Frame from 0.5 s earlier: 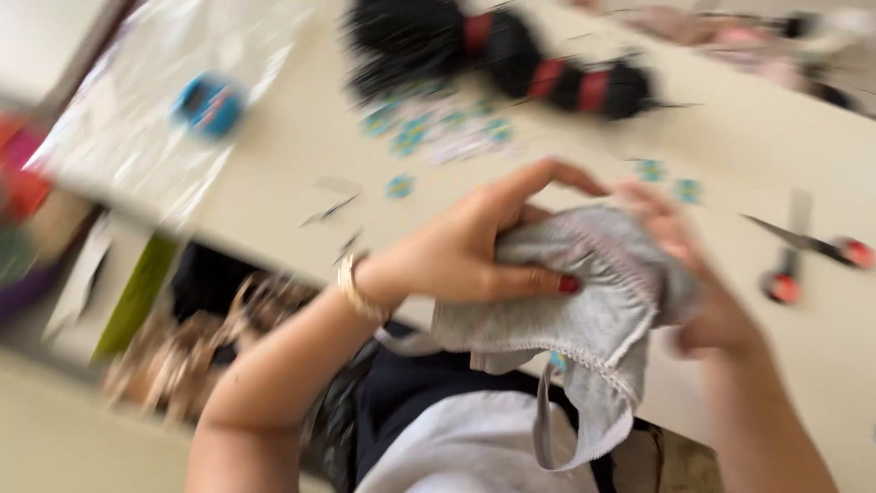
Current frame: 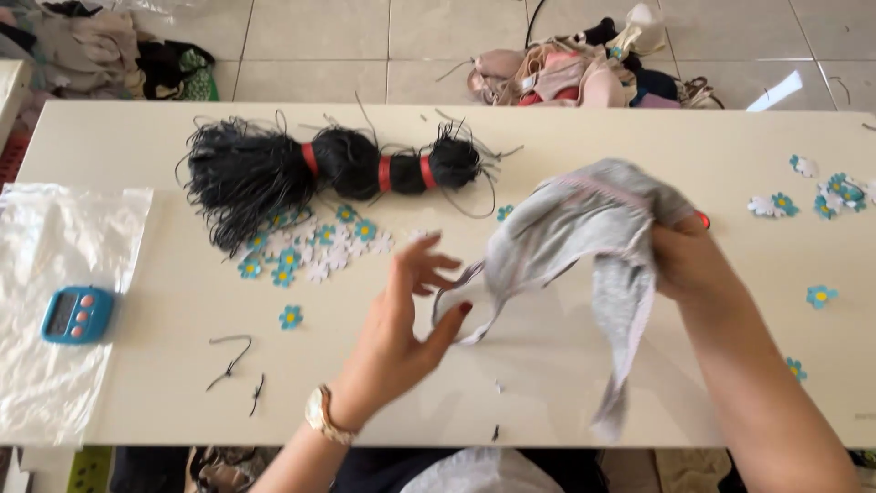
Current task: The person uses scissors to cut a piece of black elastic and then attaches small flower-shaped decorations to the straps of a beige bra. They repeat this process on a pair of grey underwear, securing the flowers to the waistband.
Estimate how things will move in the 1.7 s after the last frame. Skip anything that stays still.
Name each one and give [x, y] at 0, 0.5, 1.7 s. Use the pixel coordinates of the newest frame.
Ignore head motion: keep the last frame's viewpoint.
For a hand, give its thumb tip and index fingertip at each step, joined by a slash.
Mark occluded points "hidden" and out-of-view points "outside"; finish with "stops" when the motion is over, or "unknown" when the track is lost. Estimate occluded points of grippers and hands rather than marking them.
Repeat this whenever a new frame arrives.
grey bra with pink trim: [595, 233] [744, 24] hidden
left hand: [466, 310]/[441, 244] [466, 304]/[476, 286] [484, 364]/[495, 342]
right hand: [627, 218]/[615, 178] [772, 25]/[758, 7] [667, 223]/[677, 220]

